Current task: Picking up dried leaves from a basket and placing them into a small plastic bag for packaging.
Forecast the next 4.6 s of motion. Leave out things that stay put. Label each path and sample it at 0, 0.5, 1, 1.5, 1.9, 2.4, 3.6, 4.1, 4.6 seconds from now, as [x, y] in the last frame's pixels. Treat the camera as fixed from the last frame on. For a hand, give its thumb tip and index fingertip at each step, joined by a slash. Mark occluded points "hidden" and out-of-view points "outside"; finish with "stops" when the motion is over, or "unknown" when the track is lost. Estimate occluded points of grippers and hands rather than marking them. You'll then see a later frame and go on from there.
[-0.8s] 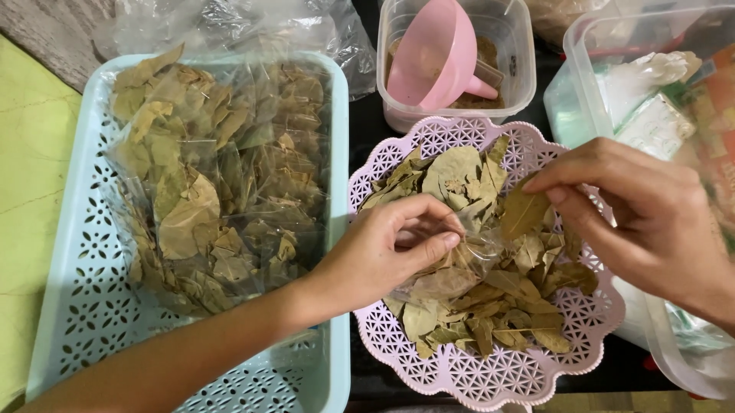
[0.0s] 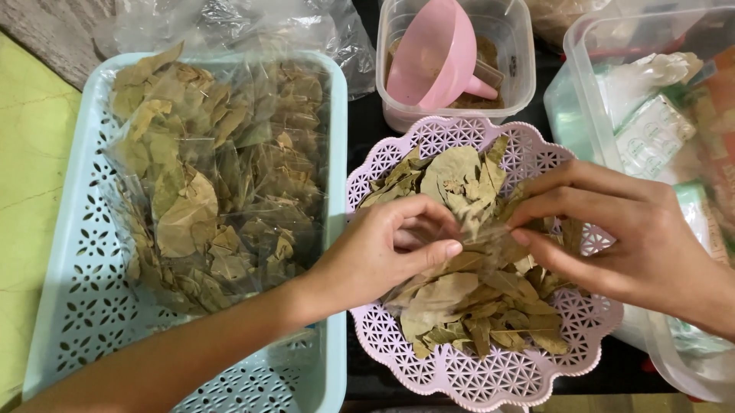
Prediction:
small clear plastic bag: [454, 264] [455, 262] [450, 267] [453, 263] [451, 267] [451, 259] [452, 246] [452, 249] [454, 255]
long olive-brown dried leaf: [509, 223] [536, 184] [516, 211] [499, 221] [465, 247] [451, 259] hidden hidden hidden
left hand: [454, 253]/[457, 239] [455, 254]/[459, 235] [457, 254]/[462, 240] [458, 254]/[462, 235] [451, 250]/[459, 230] [446, 226]/[447, 216] [438, 224]/[446, 211] [430, 238]/[448, 210] [436, 247]/[450, 212]
right hand: [518, 241]/[510, 228] [557, 202]/[576, 146] [540, 216]/[548, 170] [518, 247]/[526, 206] [502, 247]/[473, 231] [505, 187]/[485, 169] [524, 220]/[500, 211] [510, 237]/[495, 216] [493, 252]/[471, 221]

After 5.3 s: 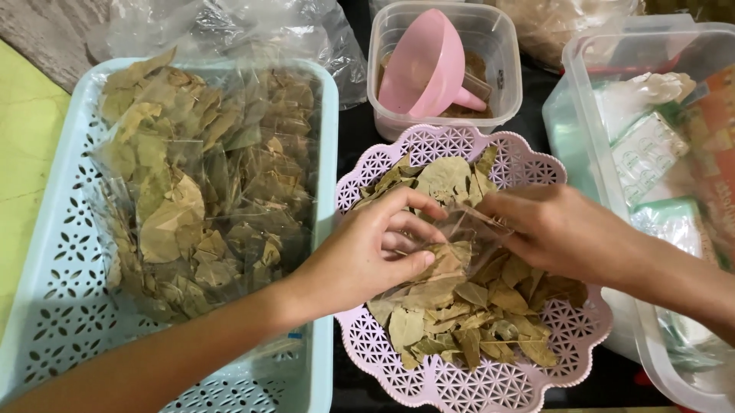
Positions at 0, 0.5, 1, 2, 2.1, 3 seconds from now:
small rounded green dried leaf: hidden [513, 187] [478, 242] hidden hidden hidden
left hand: [433, 262]/[442, 220] [436, 268]/[443, 224] [434, 272]/[446, 235] stops
right hand: [485, 236]/[486, 225] [532, 194]/[524, 160] [495, 256]/[490, 231] [479, 255]/[450, 239] [501, 220]/[470, 215] [490, 247]/[480, 229]

